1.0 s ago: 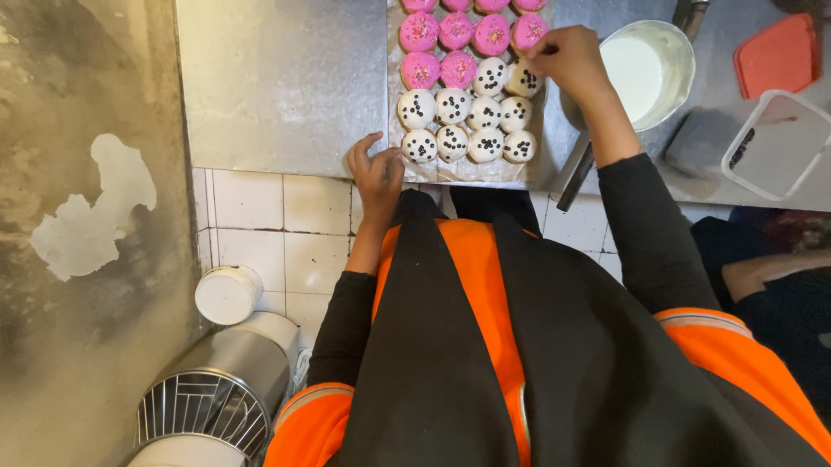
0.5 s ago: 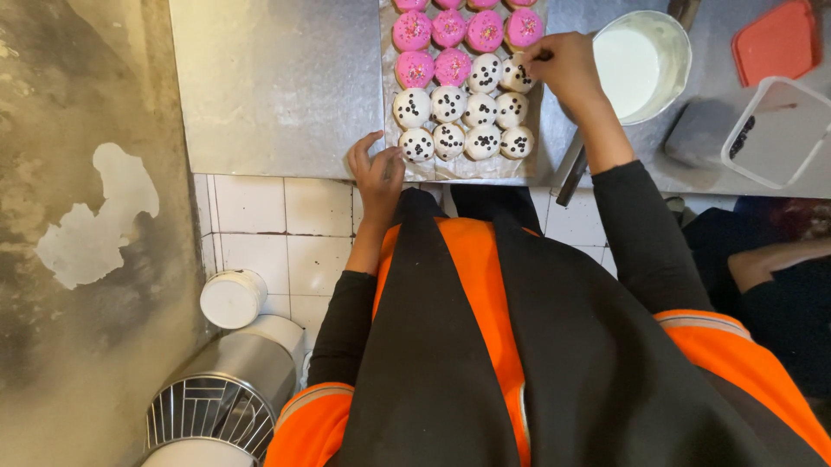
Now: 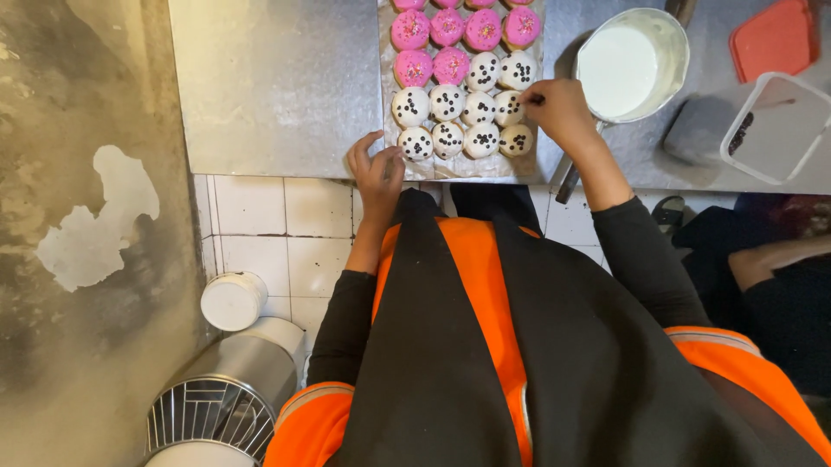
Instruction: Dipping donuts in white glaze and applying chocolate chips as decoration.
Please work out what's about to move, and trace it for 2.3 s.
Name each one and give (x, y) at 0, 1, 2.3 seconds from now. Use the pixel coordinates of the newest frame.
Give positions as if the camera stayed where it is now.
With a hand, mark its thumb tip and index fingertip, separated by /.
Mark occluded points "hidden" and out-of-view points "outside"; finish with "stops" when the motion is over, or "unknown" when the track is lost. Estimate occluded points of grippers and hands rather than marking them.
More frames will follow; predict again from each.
pinch of chocolate chips: (521, 100) (456, 79) hidden
left hand: (397, 158)/(398, 152) (395, 157)/(396, 151) (708, 153)/(716, 143)
right hand: (525, 106)/(523, 98) (465, 86)/(460, 76) (830, 140)/outside

